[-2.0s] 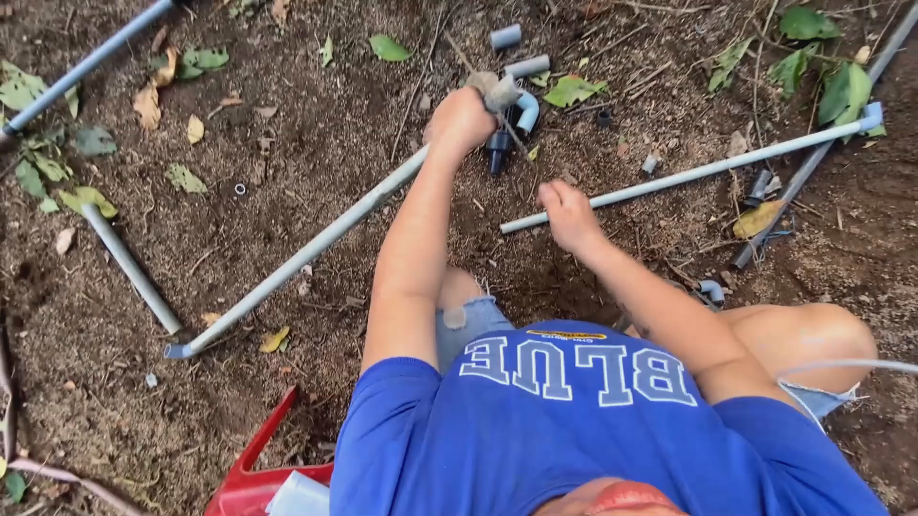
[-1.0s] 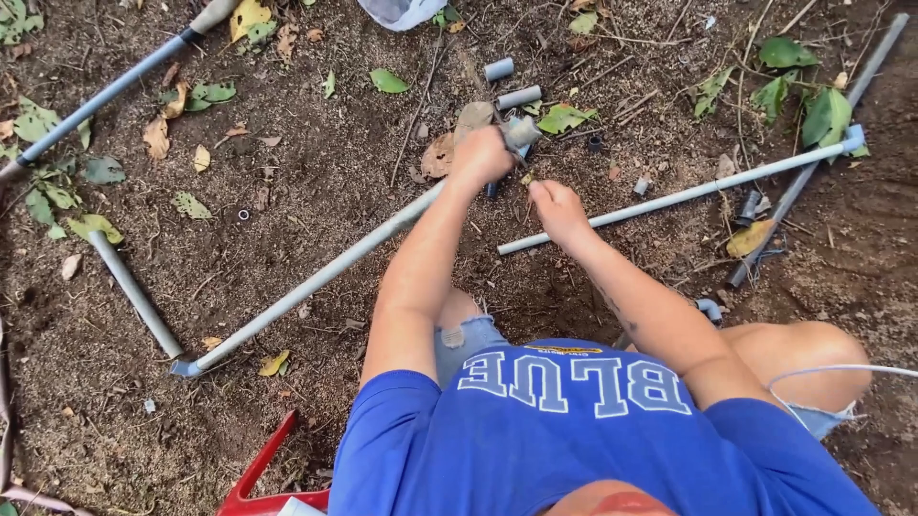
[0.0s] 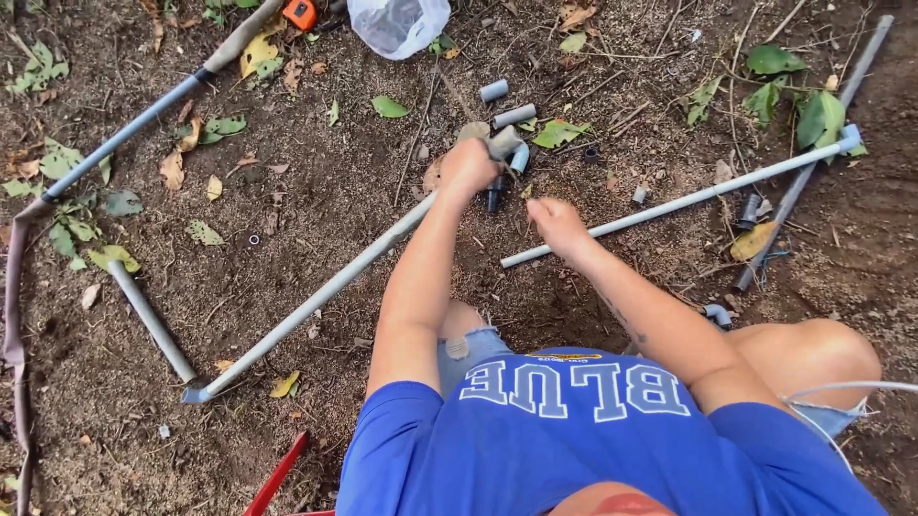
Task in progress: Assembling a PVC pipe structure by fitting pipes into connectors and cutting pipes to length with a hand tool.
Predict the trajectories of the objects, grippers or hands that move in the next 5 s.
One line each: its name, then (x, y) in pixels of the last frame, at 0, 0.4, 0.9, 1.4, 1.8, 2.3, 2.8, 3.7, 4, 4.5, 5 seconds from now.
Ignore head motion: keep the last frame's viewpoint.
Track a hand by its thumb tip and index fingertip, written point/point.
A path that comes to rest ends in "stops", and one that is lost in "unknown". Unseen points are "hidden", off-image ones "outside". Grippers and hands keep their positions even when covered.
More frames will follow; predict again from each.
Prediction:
left hand: (504, 169)/(490, 160) (505, 171)/(498, 166) (492, 170)/(484, 165) (493, 168)/(479, 165) (495, 171)/(481, 167) (509, 180)/(500, 176) (518, 176)/(504, 174) (502, 165)/(484, 163) (511, 175)/(498, 171) (478, 154)/(476, 159) (481, 161)/(488, 164)
right hand: (530, 202)/(525, 222) (531, 193)/(527, 216) (532, 206)/(529, 227) (525, 202)/(525, 221) (527, 205)/(526, 226) (523, 191)/(519, 210) (520, 184)/(517, 203) (525, 205)/(522, 226) (526, 192)/(525, 213) (522, 210)/(518, 229) (534, 207)/(530, 226)

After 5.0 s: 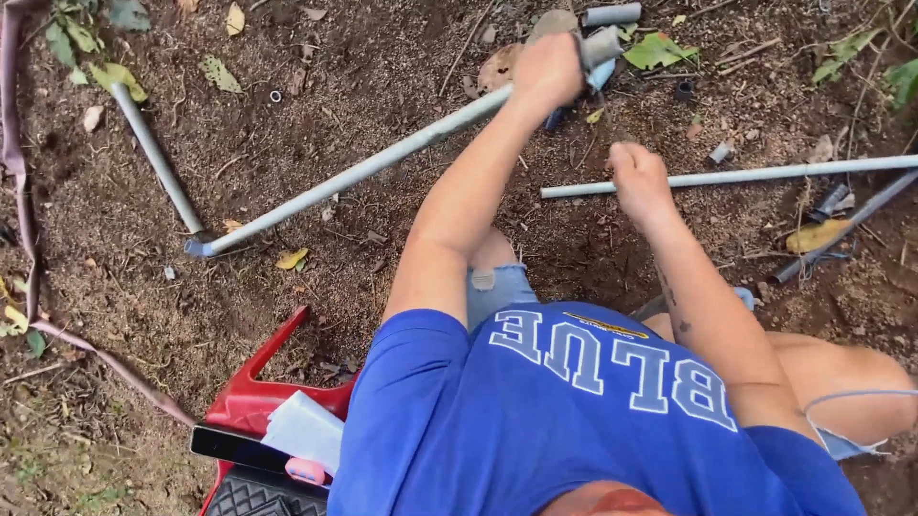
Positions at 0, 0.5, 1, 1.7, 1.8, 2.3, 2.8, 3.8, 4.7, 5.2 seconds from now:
long grey PVC pipe with blue elbow: (404, 148) (422, 160) (406, 157) (414, 162) (402, 152) (403, 147) (405, 150) (414, 156) (388, 166) (404, 171)
hacksaw blade: (592, 89) (609, 75) (613, 66) (634, 70) (618, 79) (536, 129) (522, 111) (528, 107) (581, 95) (650, 98)
left hand: (566, 71)/(572, 76) (596, 89)/(601, 85) (589, 72)/(584, 80) (593, 92)/(596, 93) (572, 69)/(574, 57) (574, 59)/(579, 59) (582, 70)/(598, 57) (598, 70)/(594, 79) (576, 80)/(570, 81) (634, 76)/(615, 64)
right hand: (616, 147)/(602, 168) (625, 123)/(614, 151) (616, 136)/(604, 161) (623, 116)/(613, 142) (615, 150)/(602, 170) (628, 161)/(615, 175) (623, 134)/(613, 159) (623, 129)/(617, 147) (601, 163)/(595, 181) (691, 105)/(686, 118)

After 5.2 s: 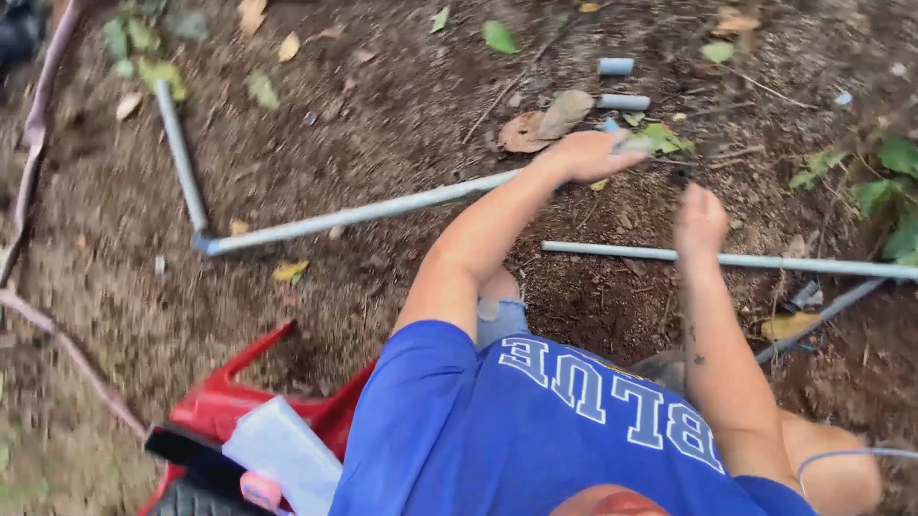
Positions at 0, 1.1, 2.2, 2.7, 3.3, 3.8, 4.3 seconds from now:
long grey PVC pipe with blue elbow: (423, 199) (400, 157) (381, 158) (379, 162) (394, 153) (472, 169) (537, 151)
hacksaw blade: (671, 161) (655, 232) stops
left hand: (642, 152)/(625, 140) (614, 196)/(621, 171) (543, 235)/(544, 235) (526, 244)/(539, 229) (561, 252)/(565, 250) (523, 217)/(537, 220) (469, 158)/(474, 158)
right hand: (686, 186)/(680, 198) (588, 217)/(626, 168) (563, 264)/(566, 245) (532, 241)/(531, 217) (516, 201)/(503, 172) (662, 208)/(654, 199) (675, 281)/(688, 280)

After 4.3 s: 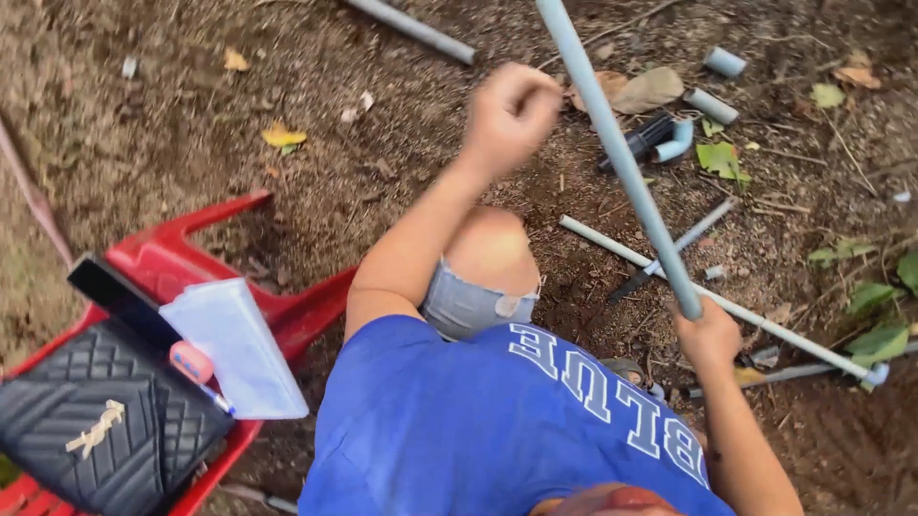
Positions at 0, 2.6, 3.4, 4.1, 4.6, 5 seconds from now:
long grey PVC pipe with blue elbow: (600, 115) hidden (839, 363) (807, 339) (818, 353) (833, 351)
short grey PVC pipe: (409, 26) (487, 107) (862, 129) (723, 132) (733, 119) (710, 115)
left hand: (552, 93)/(557, 95) (540, 85)/(535, 58) outside (909, 135)/outside (888, 143)/outside (879, 145)/outside

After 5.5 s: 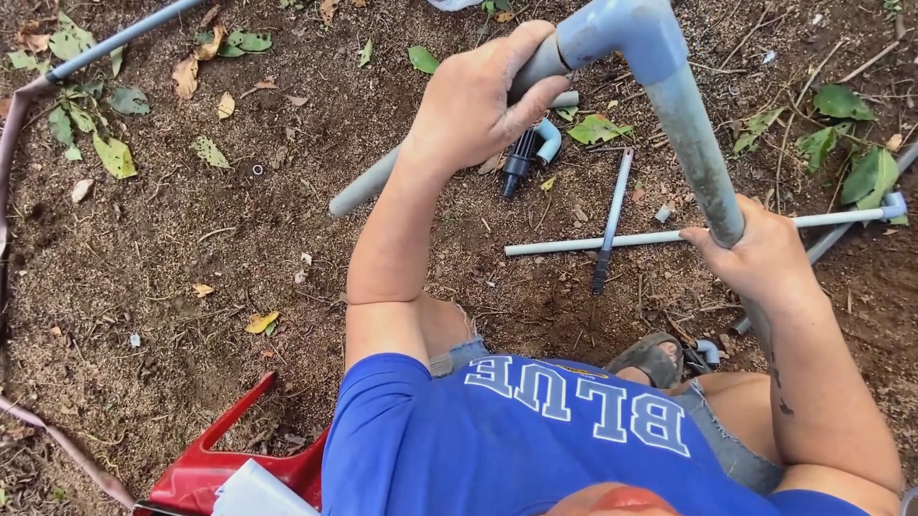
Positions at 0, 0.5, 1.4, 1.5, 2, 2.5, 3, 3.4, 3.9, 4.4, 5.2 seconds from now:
long grey PVC pipe with blue elbow: (724, 218) (709, 222) (702, 218) (712, 211) (770, 202) (804, 249) (808, 253) (820, 261) (790, 311) (884, 310) (826, 286)
short grey PVC pipe: (438, 136) (437, 117) (453, 121) (453, 118) (516, 141) (545, 313) (578, 340) (550, 296) (534, 207) (548, 255) (552, 320)
left hand: (564, 84)/(556, 35) (571, 69)/(558, 5) (568, 86)/(561, 58) (566, 90)/(564, 59) (570, 171)/(554, 161) (562, 357)/(573, 344) (583, 373)/(591, 366) (589, 353)/(598, 349) (583, 231)/(590, 223) (555, 304)/(566, 290) (564, 355)/(569, 352)
right hand: (688, 238)/(706, 230) (674, 237)/(698, 235) (658, 234)/(665, 194) (661, 226)/(677, 197) (720, 220)/(753, 205) (767, 278)/(750, 263) (742, 290)/(743, 274) (738, 292)/(750, 281) (705, 285)/(699, 269) (775, 308)/(756, 300) (754, 314)/(761, 307)

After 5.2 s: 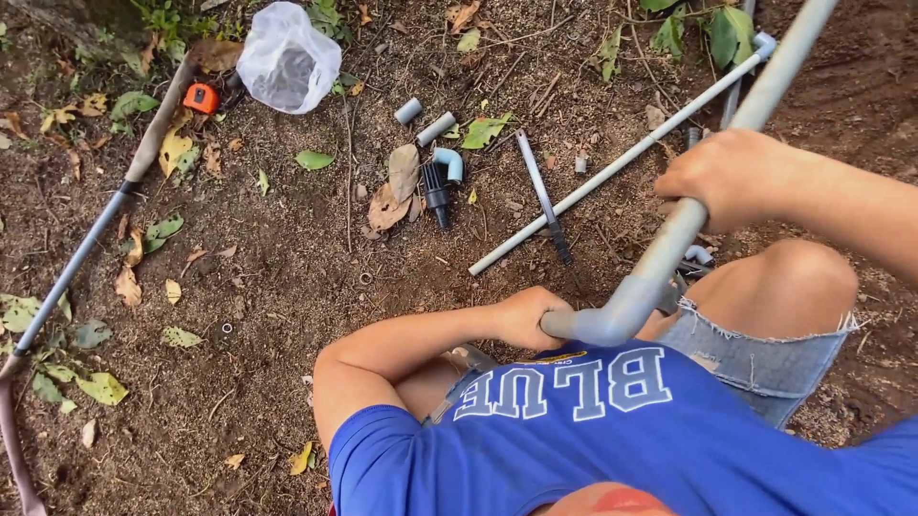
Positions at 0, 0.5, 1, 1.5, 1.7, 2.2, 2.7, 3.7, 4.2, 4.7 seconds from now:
long grey PVC pipe with blue elbow: (724, 165) (704, 148) (708, 166) (742, 172) (707, 191) (606, 193) (461, 199) (431, 267) (324, 372) (414, 59)
short grey PVC pipe: (534, 320) (513, 293) (507, 290) (487, 249) (471, 237) (428, 196) (290, 202) (99, 313) hidden hidden
left hand: (561, 344)/(564, 338) (533, 314)/(537, 305) (528, 313)/(529, 304) (519, 253)/(516, 256) (510, 235)/(515, 224) (447, 185)/(442, 182) (320, 188)/(277, 196) (145, 346)/(163, 331) (308, 293)/(331, 274) (329, 274)/(346, 267)
right hand: (686, 220)/(688, 210) (649, 206)/(655, 200) (645, 219)/(654, 216) (663, 220)/(665, 209) (639, 214)/(638, 202) (565, 232)/(566, 184) (582, 239)/(590, 225) (667, 217)/(662, 193) (461, 228)/(461, 207) (453, 73)/(466, 52)

